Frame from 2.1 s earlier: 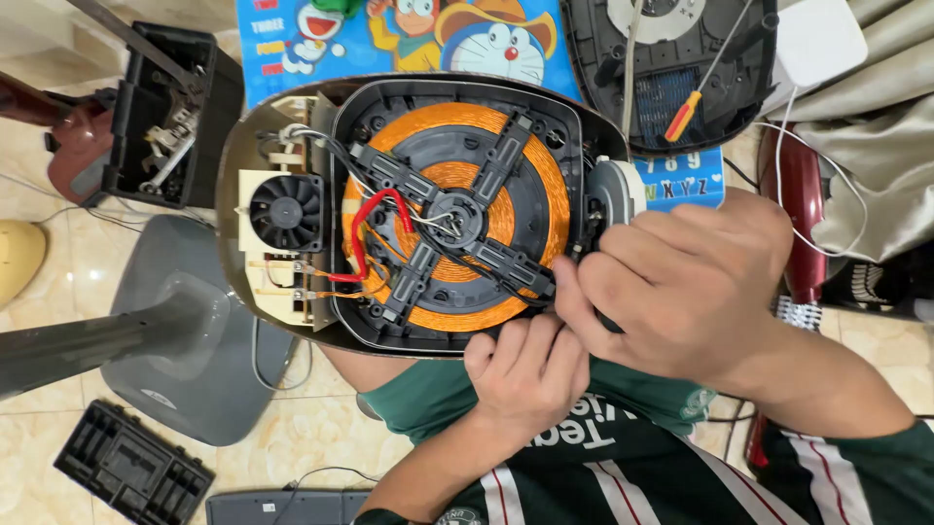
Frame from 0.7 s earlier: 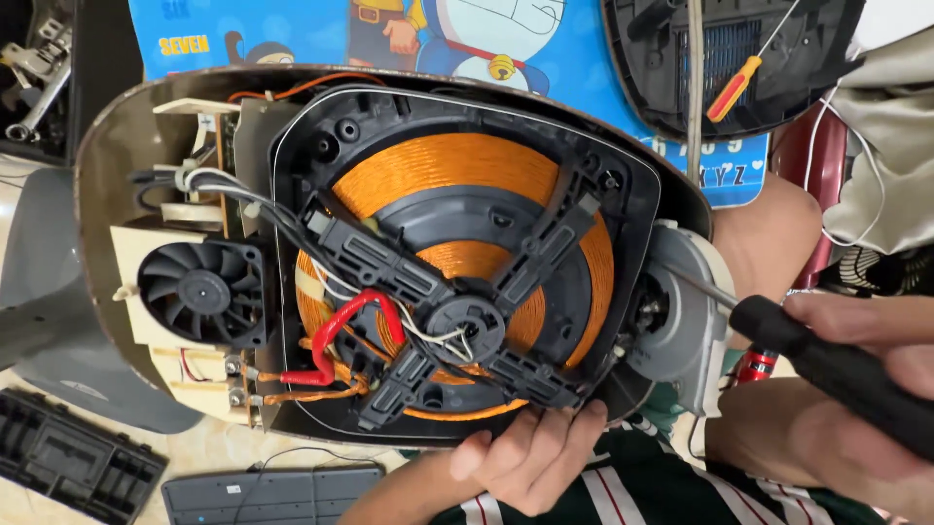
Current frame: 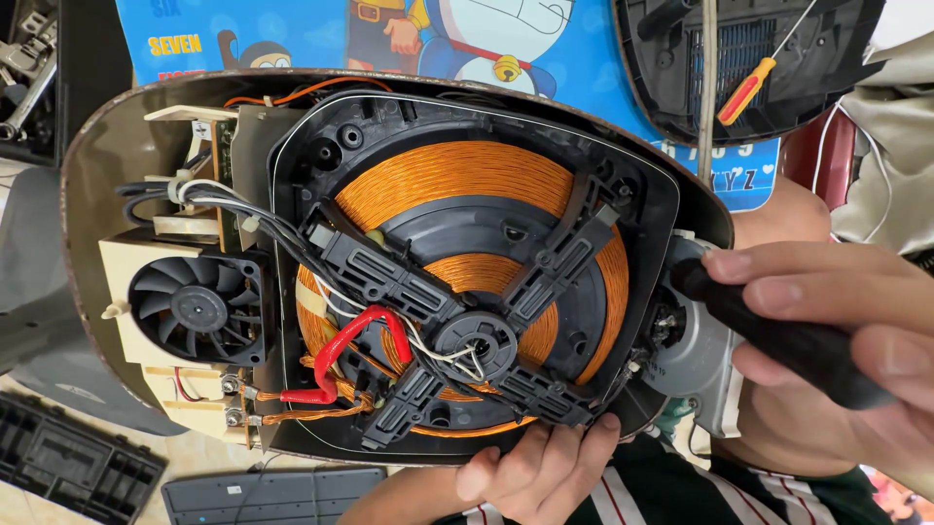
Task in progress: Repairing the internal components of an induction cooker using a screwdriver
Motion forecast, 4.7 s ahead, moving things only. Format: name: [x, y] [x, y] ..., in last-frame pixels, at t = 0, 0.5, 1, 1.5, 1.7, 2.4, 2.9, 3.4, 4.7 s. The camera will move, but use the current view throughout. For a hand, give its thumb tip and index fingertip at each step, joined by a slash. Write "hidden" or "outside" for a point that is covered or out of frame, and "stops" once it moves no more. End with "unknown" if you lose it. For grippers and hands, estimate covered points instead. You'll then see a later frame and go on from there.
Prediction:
black-handled screwdriver: [766, 324] [753, 318] [748, 307] [741, 282] [735, 279] [750, 278] [762, 288] [760, 345] [770, 349]
left hand: [600, 426]/[606, 409] [606, 423]/[606, 408] [613, 420]/[609, 400] [604, 421]/[608, 398] [615, 415]/[607, 398] [618, 412]/[607, 396] [598, 433]/[599, 417] [596, 425]/[601, 418] [592, 424]/[605, 417]
right hand: [751, 362]/[875, 343] [737, 342]/[846, 333] [706, 328]/[881, 311] [737, 289]/[889, 297] [700, 303]/[791, 288] [735, 292]/[873, 296] [744, 296]/[827, 275] [760, 392]/[731, 300] [851, 392]/[715, 304]

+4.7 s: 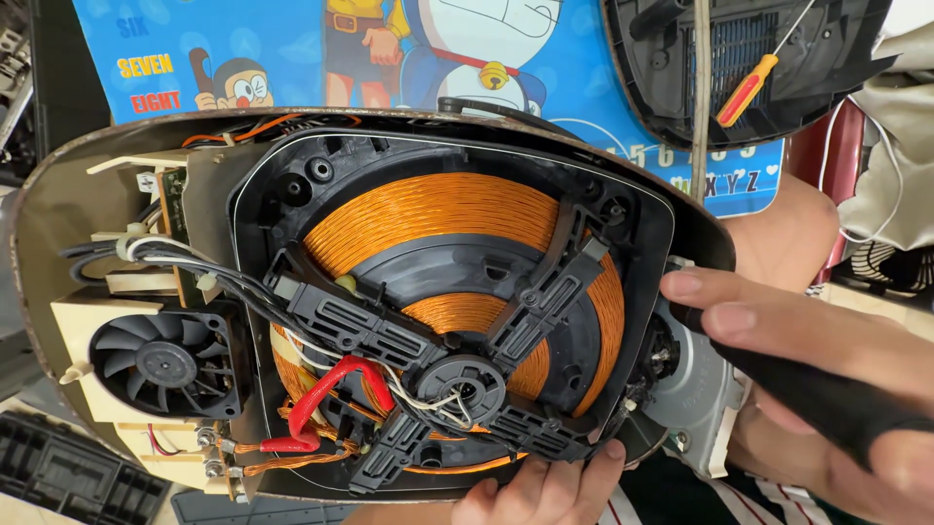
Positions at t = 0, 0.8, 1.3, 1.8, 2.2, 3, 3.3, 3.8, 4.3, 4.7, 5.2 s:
black-handled screwdriver: [788, 376] [806, 406] [805, 419] [804, 407] [767, 387] [748, 295] [820, 315] [759, 338] [779, 354] [764, 351] [748, 330]
left hand: [594, 435]/[608, 430] [603, 464]/[612, 451] [605, 464]/[623, 454] [599, 460]/[610, 446] [596, 449]/[608, 433] [606, 410]/[599, 408] [609, 414]/[607, 422] [619, 442]/[612, 432] [624, 454]/[615, 430] [623, 456]/[614, 431] [611, 408]/[611, 414]
right hand: [880, 432]/[727, 323] [802, 410]/[760, 344] [748, 417]/[751, 358] [797, 421]/[742, 356] [738, 422]/[747, 330] [710, 286]/[838, 322] [706, 291]/[890, 364] [712, 333]/[778, 348] [721, 342]/[806, 367] [712, 340]/[805, 372] [710, 337]/[834, 378]

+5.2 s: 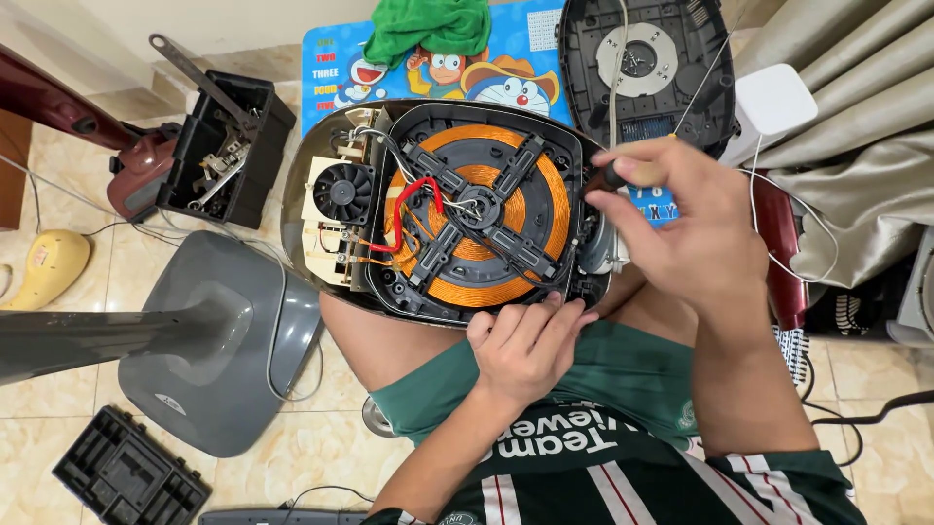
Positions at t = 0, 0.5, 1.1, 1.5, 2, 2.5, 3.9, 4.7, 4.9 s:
right hand: [599, 198]/[635, 184] [603, 204]/[622, 176] [613, 209]/[631, 188] [592, 197]/[604, 168] [597, 193]/[607, 163] [575, 189]/[607, 223] [557, 178]/[637, 170] [592, 194]/[626, 180] [592, 195]/[626, 178]

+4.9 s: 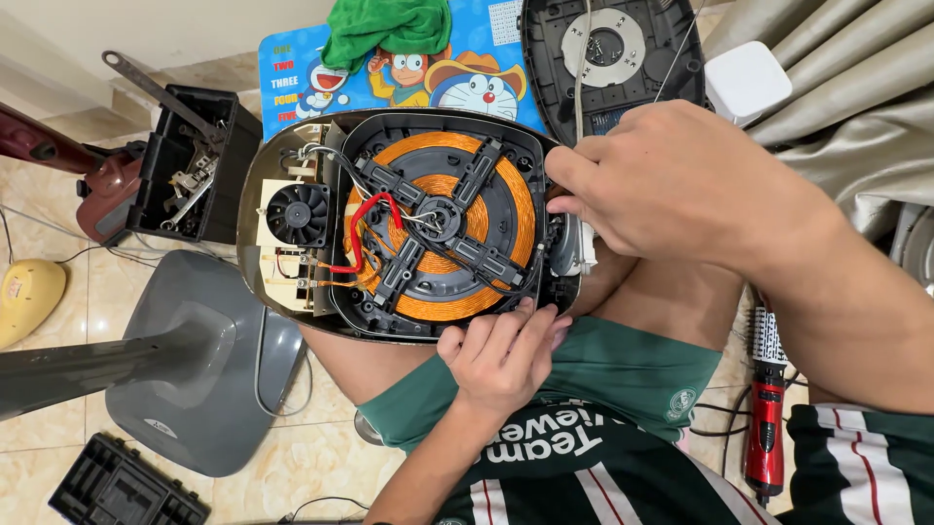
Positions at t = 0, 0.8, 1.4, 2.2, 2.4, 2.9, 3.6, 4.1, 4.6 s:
black-handled screwdriver: hidden [678, 249] [625, 332] [612, 335] [603, 337] [619, 332] [608, 325] [591, 323] [583, 307]
left hand: [555, 311]/[548, 299] [558, 318]/[549, 309] [561, 325]/[551, 313] stops
right hand: [565, 193]/[599, 172] [682, 251]/[661, 296] [612, 359]/[626, 316] [613, 371]/[667, 350] [598, 374]/[635, 347] [629, 381]/[663, 341] [606, 358]/[647, 328] [596, 353]/[604, 330] [581, 331]/[590, 306]

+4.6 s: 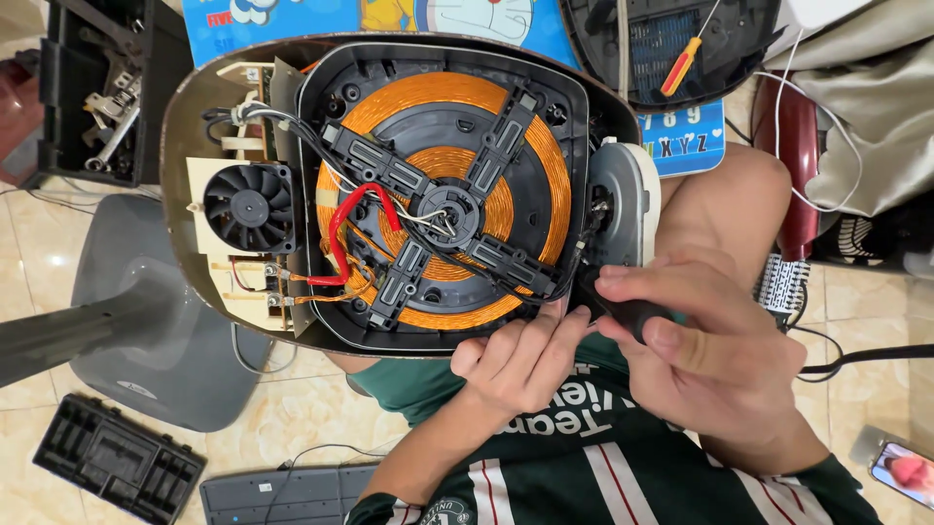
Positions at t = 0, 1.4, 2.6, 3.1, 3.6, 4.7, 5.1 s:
black-handled screwdriver: [620, 303] outside outside outside outside [506, 119] [501, 104]
left hand: [580, 311]/[576, 298] [592, 310]/[579, 301] [592, 290]/[591, 277] [594, 292]/[590, 280] [601, 314]/[597, 302] [426, 153]/[418, 44] [432, 138]/[435, 42]
right hand: [609, 322]/[643, 318] outside outside outside outside [496, 139]/[469, 129] [483, 116]/[476, 127]

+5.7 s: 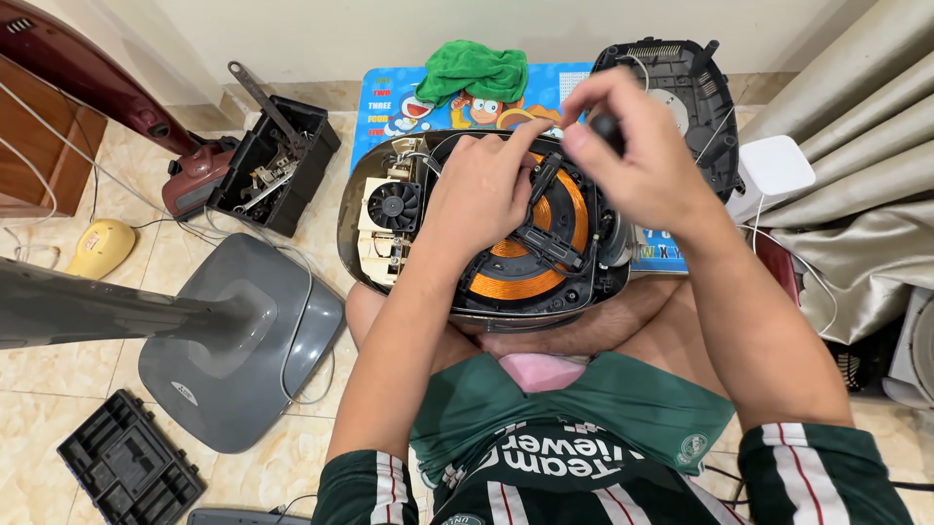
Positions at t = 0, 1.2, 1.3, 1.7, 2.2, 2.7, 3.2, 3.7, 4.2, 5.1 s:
black-handled screwdriver: [598, 131] [571, 105] [568, 106] [561, 112] [555, 104] [551, 102] [558, 103] [559, 99] [560, 110] [556, 108]
left hand: [523, 171]/[544, 118] [528, 169]/[539, 117] [529, 169]/[540, 116] [532, 168]/[543, 113] [529, 175]/[542, 101] [533, 173]/[536, 106] [533, 176]/[539, 109] [533, 175]/[533, 129] [534, 178]/[536, 123] [533, 176]/[528, 152]
right hand: [575, 143]/[572, 108] [587, 68]/[571, 55] [601, 55]/[563, 46] [559, 98]/[538, 40] [549, 105]/[574, 58] [547, 111]/[564, 80] [552, 110]/[573, 77] [538, 107]/[571, 85] [541, 112]/[565, 78] [534, 115]/[566, 86]

